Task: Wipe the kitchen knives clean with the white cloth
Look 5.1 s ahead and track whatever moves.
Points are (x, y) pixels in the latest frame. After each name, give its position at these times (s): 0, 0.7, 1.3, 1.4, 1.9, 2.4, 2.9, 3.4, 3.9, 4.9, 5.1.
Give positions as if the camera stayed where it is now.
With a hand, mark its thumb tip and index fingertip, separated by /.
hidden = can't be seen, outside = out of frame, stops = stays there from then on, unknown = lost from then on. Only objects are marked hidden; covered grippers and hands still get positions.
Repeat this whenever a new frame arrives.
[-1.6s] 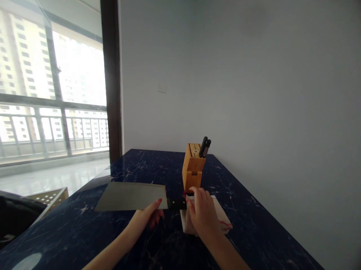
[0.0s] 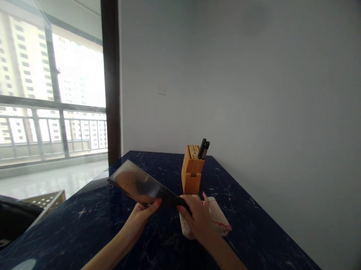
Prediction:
black-handled cleaver: (147, 187) (147, 189) (148, 191) (148, 192) (149, 196) (151, 200) (151, 201) stops
white cloth with red pattern: (214, 216) (197, 223) (201, 219) (201, 220) (196, 220) (213, 215) stops
left hand: (160, 202)/(164, 198) (158, 199)/(159, 195) (159, 202)/(157, 200) (159, 202)/(158, 200) (166, 207)/(163, 203) (166, 209)/(164, 204) (167, 209)/(166, 203) (168, 210)/(168, 199) (167, 212)/(167, 200) (170, 216)/(172, 202) (170, 215)/(172, 201)
right hand: (179, 205)/(177, 202) (196, 195)/(199, 200) (214, 231)/(206, 214) (212, 223)/(206, 215) (197, 198)/(192, 200) (186, 205)/(184, 202) (188, 202)/(187, 197) (190, 203)/(185, 197) (189, 201)/(186, 199) (186, 202)/(185, 202) (184, 208)/(183, 200)

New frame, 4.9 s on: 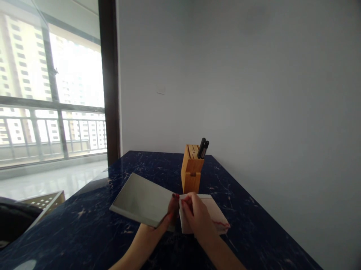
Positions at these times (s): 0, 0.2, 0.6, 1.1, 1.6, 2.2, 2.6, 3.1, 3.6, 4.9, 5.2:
right hand: (186, 201)/(184, 201) (184, 207)/(182, 199) (183, 206)/(182, 205) (185, 205)/(181, 202) (189, 204)/(183, 200) (188, 204)/(184, 200) (188, 203)/(185, 200) (190, 201)/(189, 199) (190, 205)/(188, 200) (186, 209)/(182, 205) (189, 204)/(187, 200)

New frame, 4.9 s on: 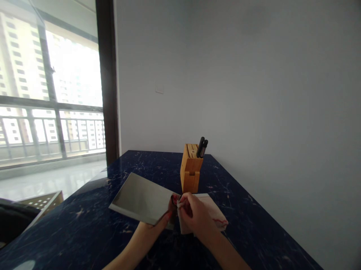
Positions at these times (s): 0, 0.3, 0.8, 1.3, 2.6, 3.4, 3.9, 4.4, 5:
black-handled cleaver: (151, 202) (150, 202) (150, 202) (150, 201) (151, 200) (150, 197) (147, 195) stops
white cloth with red pattern: (211, 212) (213, 213) (212, 213) (210, 212) (214, 214) (214, 213) (193, 220) stops
left hand: (168, 214)/(170, 205) (169, 214)/(169, 203) (167, 212)/(168, 202) (168, 213)/(169, 203) (166, 209)/(167, 204) (165, 207)/(165, 202) (161, 203)/(161, 201) (161, 201)/(163, 200) (162, 204)/(163, 203)
right hand: (185, 208)/(181, 204) (188, 203)/(186, 199) (187, 206)/(184, 201) (184, 207)/(181, 204) (189, 206)/(187, 202) (190, 207)/(187, 203) (195, 209)/(192, 205) (201, 209)/(199, 208) (199, 206)/(195, 204)

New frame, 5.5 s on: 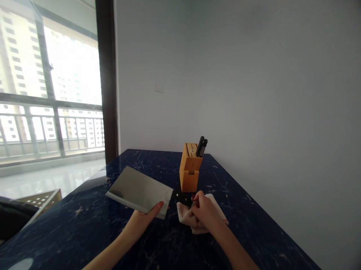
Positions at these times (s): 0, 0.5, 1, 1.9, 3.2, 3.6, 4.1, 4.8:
black-handled cleaver: (147, 194) (149, 196) (148, 197) (148, 197) (140, 191) (150, 192) (164, 172) (201, 119)
white cloth with red pattern: (193, 218) (194, 218) (213, 210) (193, 219) (212, 213) (199, 213) stops
left hand: (161, 204)/(163, 201) (163, 208)/(163, 202) (165, 211)/(167, 202) (165, 208)/(164, 204) (152, 193)/(154, 189) (156, 197)/(159, 193) (167, 211)/(176, 221) (168, 210)/(171, 227)
right hand: (197, 204)/(194, 200) (198, 203)/(196, 198) (188, 199)/(185, 195) (192, 203)/(189, 200) (188, 201)/(185, 195) (187, 192)/(185, 188) (195, 174)/(194, 170) (222, 103)/(218, 107)

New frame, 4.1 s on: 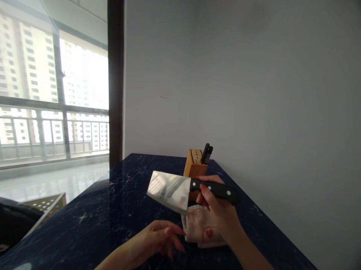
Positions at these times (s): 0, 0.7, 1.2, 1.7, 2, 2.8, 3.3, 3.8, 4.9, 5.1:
black-handled cleaver: (180, 191) (214, 135) (211, 129) (201, 136) (194, 141) (193, 147) stops
small black-handled knife: (205, 154) (205, 154) (205, 154) (205, 154) (205, 154) (205, 154) (204, 149) (204, 137) (166, 197) (163, 195)
left hand: (172, 222)/(182, 233) (173, 220)/(176, 239) (173, 221)/(176, 240) (173, 219)/(176, 240) (172, 217)/(178, 240) (171, 217)/(178, 239) (171, 217)/(177, 237) (172, 217)/(177, 236) (175, 217)/(183, 210) (168, 209)/(176, 212)
right hand: (202, 185)/(201, 180) (229, 112)/(225, 116) (220, 107)/(218, 112) (203, 115)/(205, 120) (193, 125)/(198, 127) (196, 147)/(202, 144) (205, 144)/(207, 139) (218, 120)/(215, 121) (177, 224)/(173, 219) (171, 233)/(166, 225)

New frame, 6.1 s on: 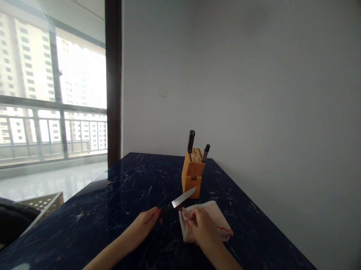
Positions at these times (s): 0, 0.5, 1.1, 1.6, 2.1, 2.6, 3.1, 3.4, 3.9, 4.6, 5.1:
white cloth with red pattern: (213, 220) (200, 219) (201, 219) (207, 218) (206, 219) (204, 219) (209, 220) (208, 220) (209, 218) (202, 221) (207, 219)
small black-handled knife: (174, 204) (176, 213) (179, 217) (179, 220) (182, 217) (181, 216) (179, 219) stops
left hand: (161, 210)/(161, 224) (166, 217)/(166, 230) (168, 225)/(170, 234) (168, 226)/(170, 234) (169, 227)/(172, 235) (169, 222)/(167, 237) (169, 225)/(170, 237) (170, 226)/(171, 235) (170, 223)/(171, 236) (169, 226)/(171, 235) (169, 228)/(172, 234)
right hand: (192, 220)/(191, 221) (194, 205)/(193, 207) (192, 208)/(191, 210) (190, 211)/(188, 212) (205, 198)/(203, 200) (204, 200)/(205, 203) (191, 212)/(190, 215) (190, 213)/(188, 216) (187, 215)/(184, 215) (204, 198)/(204, 197) (190, 213)/(185, 211)

